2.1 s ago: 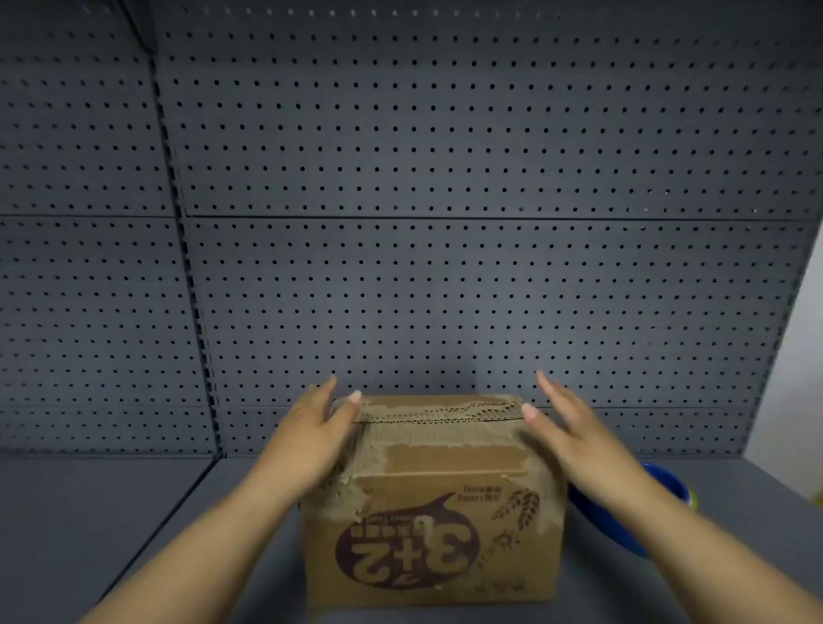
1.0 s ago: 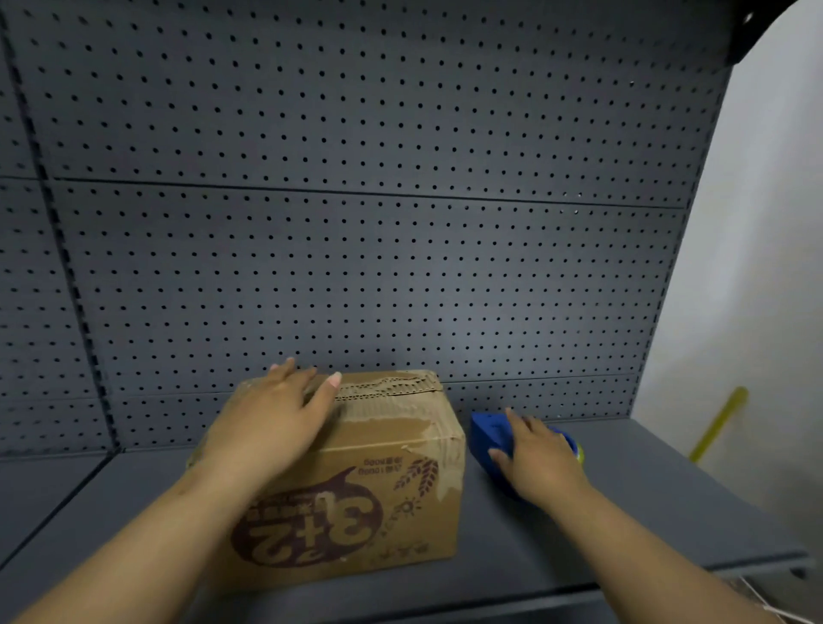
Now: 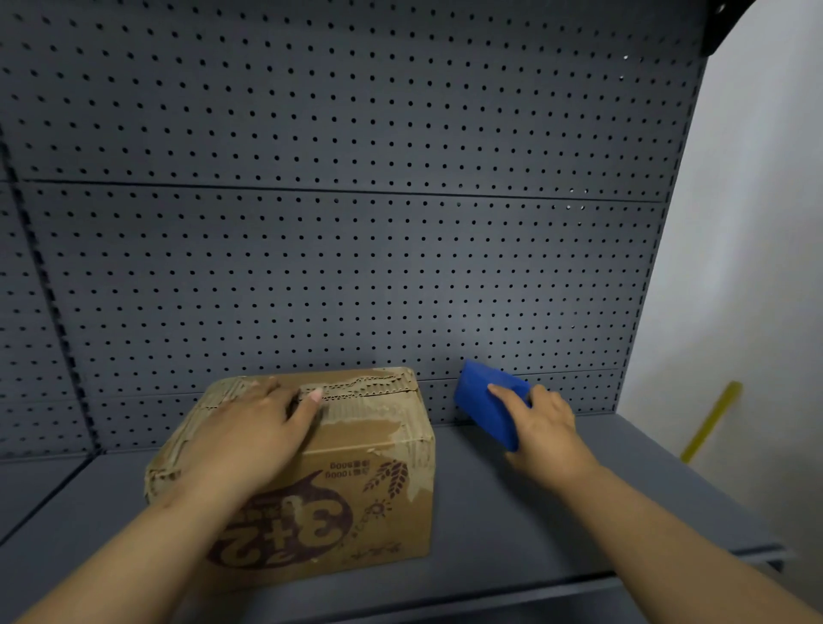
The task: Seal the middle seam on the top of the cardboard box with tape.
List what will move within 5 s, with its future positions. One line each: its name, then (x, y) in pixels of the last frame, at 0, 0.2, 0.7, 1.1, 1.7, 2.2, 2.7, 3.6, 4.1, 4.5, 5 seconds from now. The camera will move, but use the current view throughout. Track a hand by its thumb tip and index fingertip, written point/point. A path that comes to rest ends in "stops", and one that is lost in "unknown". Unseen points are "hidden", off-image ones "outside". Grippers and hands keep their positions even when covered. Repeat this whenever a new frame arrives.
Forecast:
blue tape dispenser with yellowish tape roll: (499, 405) (488, 360) (258, 334) (141, 335) (172, 322) (285, 298) (292, 341) (294, 356) (308, 346) (335, 346) (462, 342)
left hand: (320, 389)/(304, 383) (316, 377)/(306, 382) (204, 283)/(225, 304) (179, 330)/(206, 323) (196, 312)/(201, 312) (171, 289)/(167, 297) (191, 385)/(189, 400) (158, 371)/(164, 394) (267, 388)/(275, 370) stops
right hand: (505, 446)/(494, 381) (507, 413)/(492, 346) (341, 395)/(289, 314) (252, 398)/(198, 292) (279, 379)/(225, 273) (360, 364)/(325, 251) (358, 392)/(308, 296) (342, 389)/(290, 313) (341, 374)/(297, 325) (394, 364)/(328, 317) (512, 365)/(460, 304)

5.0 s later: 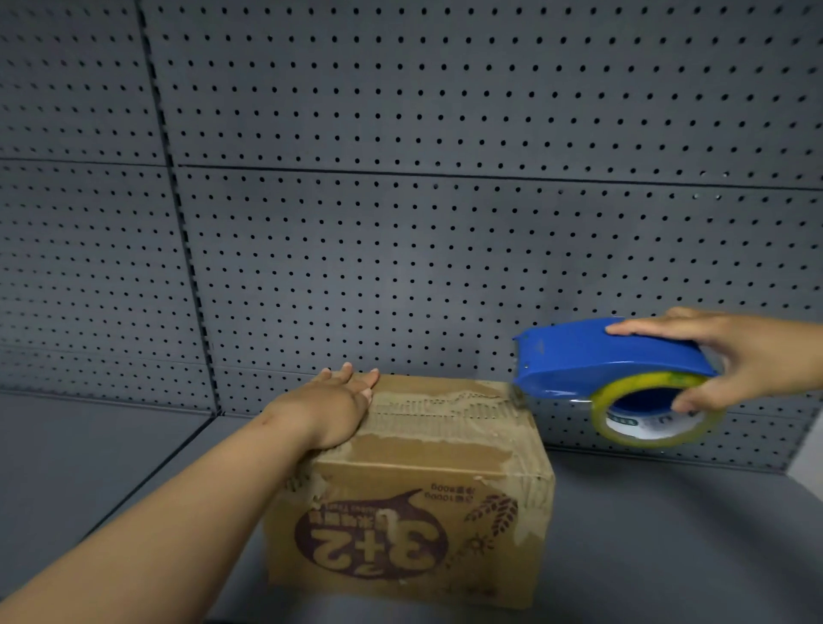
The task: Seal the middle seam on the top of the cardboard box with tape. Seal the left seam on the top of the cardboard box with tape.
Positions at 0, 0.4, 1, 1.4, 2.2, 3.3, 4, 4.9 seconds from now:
blue tape dispenser with yellowish tape roll: (617, 377) (611, 400) (613, 411) (641, 412) (658, 412) (657, 422) (612, 324) (333, 272)
left hand: (369, 388)/(376, 365) (369, 383)/(369, 345) (473, 398)/(463, 373) (471, 399)/(461, 373) (470, 400)/(462, 374) (470, 401)/(462, 374) (413, 348)/(398, 352) (292, 219)/(316, 243)
right hand: (683, 414)/(605, 321) (651, 424)/(595, 350) (638, 430)/(596, 358) (685, 451)/(626, 364) (645, 420)/(584, 383) (644, 434)/(578, 401) (606, 356)/(585, 287) (329, 325)/(337, 247)

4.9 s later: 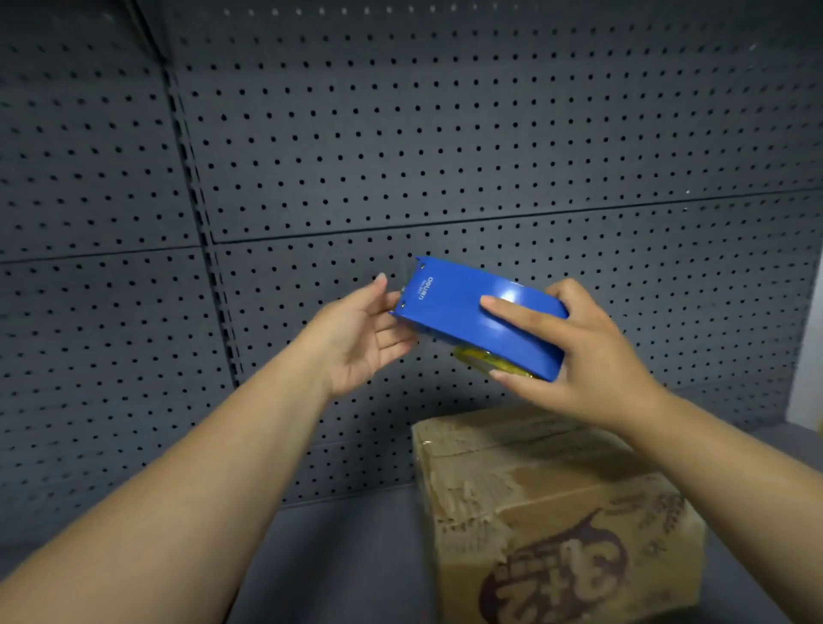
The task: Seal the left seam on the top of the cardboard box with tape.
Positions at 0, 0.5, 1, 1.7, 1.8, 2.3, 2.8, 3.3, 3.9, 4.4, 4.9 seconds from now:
blue tape dispenser with yellowish tape roll: (486, 319) (461, 364) (432, 464) (373, 552) (368, 553) (362, 550) (374, 566) outside outside outside outside
left hand: (390, 277)/(415, 296) (411, 307)/(417, 321) (386, 352)/(390, 351) (404, 405)/(413, 409) (410, 415)/(417, 419) (415, 408)/(408, 412) (426, 442)/(464, 434) (426, 446)/(463, 435) (462, 447)/(473, 430) (480, 469)/(493, 443) (457, 479)/(485, 465)
right hand: (495, 371)/(482, 295) (469, 440)/(467, 331) (406, 604)/(408, 384) outside/(380, 459) outside/(379, 462) (299, 613)/(379, 465) outside/(390, 481) outside outside/(480, 608) outside outside/(640, 565)

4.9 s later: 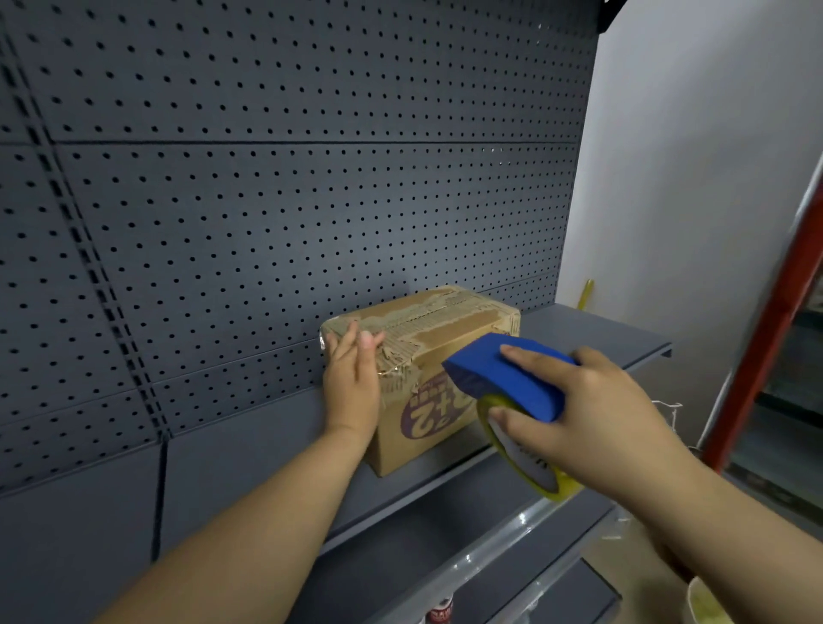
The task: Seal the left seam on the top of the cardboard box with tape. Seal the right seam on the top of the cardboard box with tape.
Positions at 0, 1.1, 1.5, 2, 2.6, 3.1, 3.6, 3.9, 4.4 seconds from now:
blue tape dispenser with yellowish tape roll: (517, 401) (532, 216) (515, 213) (558, 254) (539, 272) (543, 279) (571, 292) (626, 311) (616, 348)
left hand: (378, 326)/(387, 332) (464, 218)/(470, 222) (462, 214)/(466, 209) (452, 245)/(449, 247) (446, 292)/(438, 300) (468, 273)/(452, 291) (463, 285)/(452, 301) (462, 284)/(451, 300) (474, 278)/(449, 278)
right hand: (487, 412)/(490, 331) (532, 252)/(539, 185) (496, 252)/(513, 175) (553, 276)/(546, 223) (527, 285)/(519, 244) (532, 283)/(526, 246) (561, 314)/(550, 259) (619, 353)/(606, 284) (604, 367)/(580, 309)

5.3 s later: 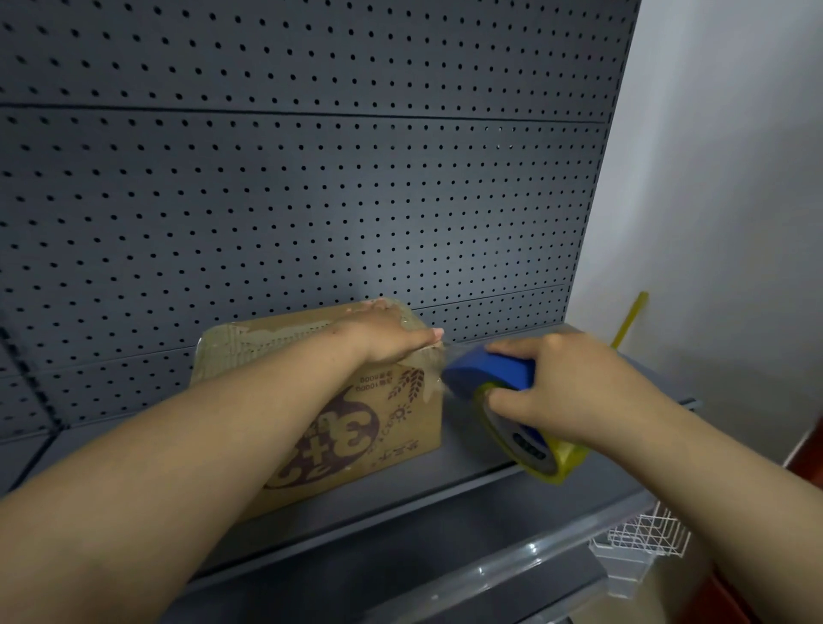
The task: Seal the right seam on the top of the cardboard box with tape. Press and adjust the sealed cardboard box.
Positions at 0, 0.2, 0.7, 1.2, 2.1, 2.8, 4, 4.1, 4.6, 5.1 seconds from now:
brown cardboard box with purple 3+2 logo: (321, 407) (321, 407) (321, 407) (321, 407) (321, 407) (321, 407) (323, 402) (322, 403) (329, 401) (331, 388)
blue tape dispenser with yellowish tape roll: (512, 399) (511, 404) (499, 417) (499, 421) (503, 417) (513, 413) (493, 352) (494, 350) (508, 355) (508, 355)
left hand: (442, 335)/(396, 305) (440, 336)/(396, 306) (443, 335)/(403, 308) (444, 335)/(402, 311) (439, 332)/(399, 307) (442, 332)/(394, 306) (301, 304)/(312, 316) (260, 308)/(276, 319) (166, 378)/(188, 356) (97, 375)/(138, 349)
right hand: (475, 392)/(463, 341) (472, 398)/(466, 358) (460, 407)/(451, 366) (464, 407)/(443, 366) (474, 428)/(442, 365) (491, 409)/(472, 351) (459, 375)/(463, 349) (464, 350)/(470, 328) (448, 313)/(423, 312) (452, 287)/(421, 307)

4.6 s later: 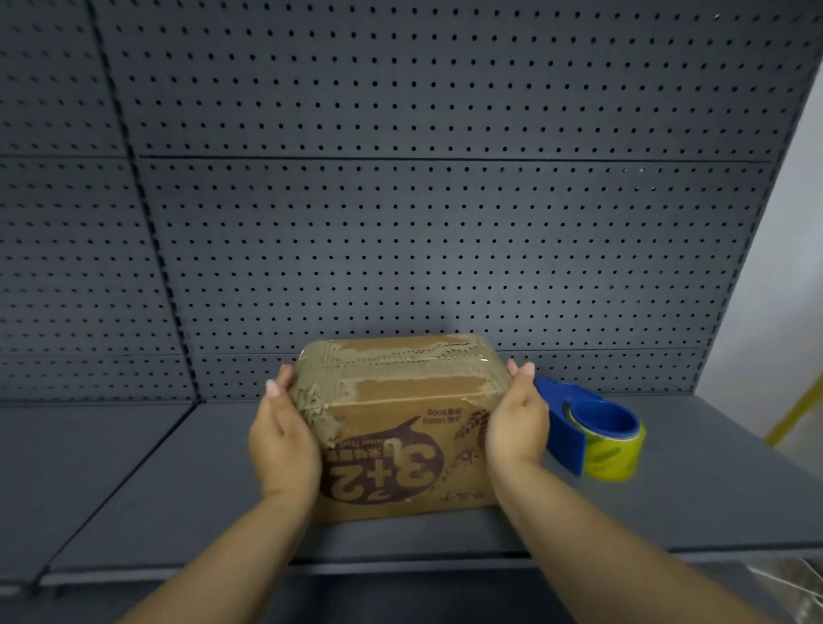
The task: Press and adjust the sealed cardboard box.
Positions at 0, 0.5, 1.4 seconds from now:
left hand: (267, 381)/(288, 363) (219, 369)/(254, 351) (234, 350)/(292, 346)
right hand: (534, 363)/(508, 357) (541, 336)/(506, 351) (587, 357)/(536, 349)

